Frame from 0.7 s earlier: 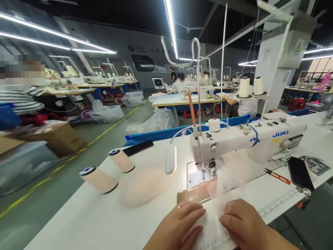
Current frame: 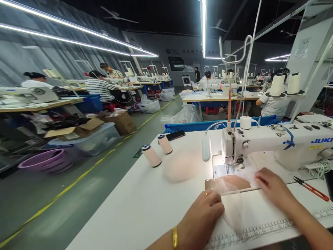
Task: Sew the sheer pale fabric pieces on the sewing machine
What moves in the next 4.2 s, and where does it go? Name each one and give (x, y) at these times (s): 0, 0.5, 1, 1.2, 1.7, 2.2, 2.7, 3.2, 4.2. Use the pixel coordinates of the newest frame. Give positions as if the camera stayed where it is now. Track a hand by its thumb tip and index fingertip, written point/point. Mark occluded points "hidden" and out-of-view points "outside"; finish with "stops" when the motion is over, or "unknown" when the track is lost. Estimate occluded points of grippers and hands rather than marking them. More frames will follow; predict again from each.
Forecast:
sheer pale fabric piece: (233, 204) (230, 222) (230, 212) (232, 214) (234, 203) stops
left hand: (216, 210)/(220, 217) (239, 221)/(233, 207) (234, 198)/(226, 197) (234, 208)/(227, 208) (230, 184)/(223, 191) (228, 184)/(225, 186) (229, 183)/(225, 181) (229, 182)/(223, 182) (231, 183)/(230, 182)
right hand: (261, 175)/(256, 178) (234, 201)/(231, 189) (237, 200)/(235, 190) (233, 200)/(237, 199) (229, 183)/(232, 185) (230, 182)/(233, 187) (230, 183)/(232, 186) (228, 182)/(231, 184) (228, 178)/(230, 184)

